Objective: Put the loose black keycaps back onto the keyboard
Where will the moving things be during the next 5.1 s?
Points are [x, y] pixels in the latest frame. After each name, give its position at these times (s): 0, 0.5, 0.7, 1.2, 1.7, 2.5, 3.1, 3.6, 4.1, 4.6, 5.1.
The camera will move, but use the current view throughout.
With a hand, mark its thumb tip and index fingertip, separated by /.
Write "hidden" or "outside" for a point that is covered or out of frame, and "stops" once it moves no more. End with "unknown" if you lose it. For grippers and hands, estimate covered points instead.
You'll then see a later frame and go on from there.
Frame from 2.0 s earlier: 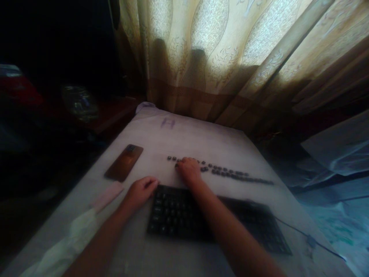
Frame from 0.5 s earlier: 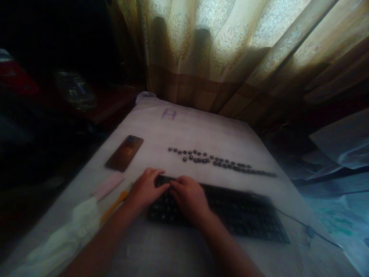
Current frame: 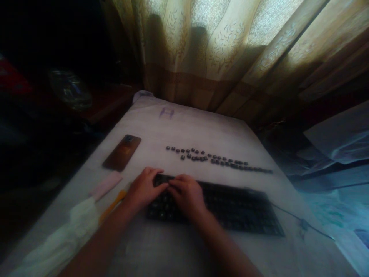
black keycap: [183, 158] [183, 158] [183, 158] [183, 158] [183, 158] [183, 158] [183, 158] [183, 156] [172, 195] [179, 232] [183, 230]
left hand: [165, 184]/[163, 172] [164, 184]/[163, 172] [164, 183]/[163, 172] [164, 182]/[163, 172] [166, 184]/[164, 172] [162, 177]/[160, 171] [181, 160]/[178, 154] [184, 158]/[180, 154] [169, 197]/[169, 188] [174, 230]/[177, 222] [180, 237]/[183, 224]
right hand: [170, 188]/[167, 184] [172, 187]/[167, 184] [171, 186]/[167, 185] [177, 184]/[170, 181] [184, 188]/[177, 185] [241, 186]/[233, 181] [264, 183]/[255, 179] [262, 183]/[252, 178] [264, 187]/[253, 180] [181, 233]/[175, 223] [184, 232]/[179, 223]

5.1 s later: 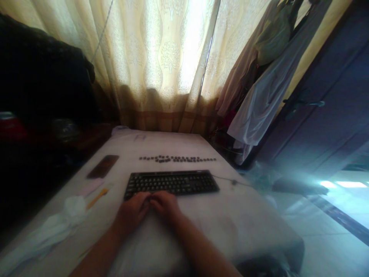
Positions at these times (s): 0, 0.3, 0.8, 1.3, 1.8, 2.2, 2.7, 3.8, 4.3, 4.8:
black keycap: [150, 199] [151, 200] [151, 203] [152, 198] [153, 177] [146, 178] [145, 178] [147, 176] hidden hidden
left hand: [148, 203]/[151, 198] [147, 203]/[151, 199] [146, 207]/[151, 202] [145, 203]/[147, 200] [128, 171]/[129, 171] [133, 173]/[134, 171] [142, 181]/[141, 171] [142, 182]/[141, 170] [141, 180]/[141, 171] [132, 169]/[135, 172]
right hand: [152, 202]/[148, 198] [153, 203]/[149, 199] [155, 206]/[149, 202] [157, 200]/[152, 198] [155, 180]/[152, 177] [148, 180]/[145, 178] [148, 180]/[144, 179] [150, 178]/[146, 175] [153, 174]/[147, 173] [153, 174]/[148, 174]

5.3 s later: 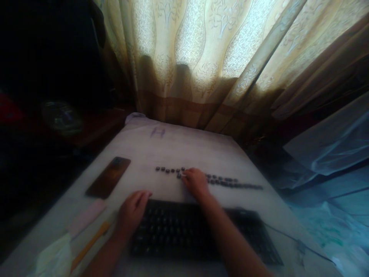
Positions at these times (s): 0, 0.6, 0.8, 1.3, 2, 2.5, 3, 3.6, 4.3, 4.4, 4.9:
black keycap: [179, 176] [178, 176] [179, 176] [171, 212] [168, 213] [167, 212] [168, 213] stops
left hand: [146, 193]/[151, 195] [148, 194]/[152, 196] [149, 194]/[152, 196] [153, 198]/[154, 197] [163, 213]/[161, 195] [162, 211]/[161, 193] [162, 211]/[160, 192] [164, 210]/[160, 193] [163, 209]/[159, 192] [163, 208]/[159, 192] [160, 206]/[159, 193]
right hand: [184, 177]/[182, 175] [179, 177]/[180, 177] [181, 179]/[179, 177] [174, 215]/[169, 212] [170, 214]/[167, 213] [169, 214]/[167, 214] [171, 215]/[167, 211] stops

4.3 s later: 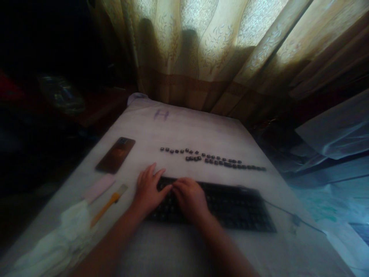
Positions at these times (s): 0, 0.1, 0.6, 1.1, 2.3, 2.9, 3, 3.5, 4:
black keycap: [187, 159] [187, 159] [187, 159] [187, 159] [187, 159] [187, 159] [187, 159] [187, 158] [186, 169]
left hand: [168, 184]/[163, 170] [167, 183]/[163, 170] [164, 182]/[163, 171] [167, 186]/[164, 170] [158, 173]/[161, 170] stops
right hand: [175, 188]/[171, 187] [176, 188]/[172, 187] [176, 189]/[172, 187] [175, 187]/[172, 190] [194, 176]/[188, 174] [189, 160]/[186, 156] [188, 160]/[186, 158] [187, 161]/[186, 160] [186, 172]/[184, 169]

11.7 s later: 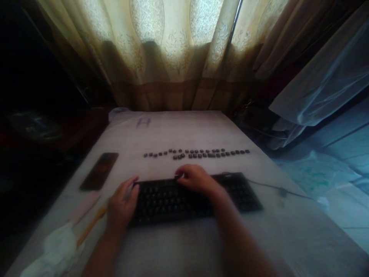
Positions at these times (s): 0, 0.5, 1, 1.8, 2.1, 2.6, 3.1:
black keycap: [176, 177] [163, 186] [167, 187] [164, 189] stops
left hand: [137, 186]/[136, 179] [129, 186]/[132, 181] stops
right hand: [180, 180]/[176, 177] [165, 188]/[162, 189] [169, 190]/[165, 187] [166, 192]/[162, 189] [166, 193]/[162, 189] [165, 191]/[162, 193] [166, 192]/[163, 196]

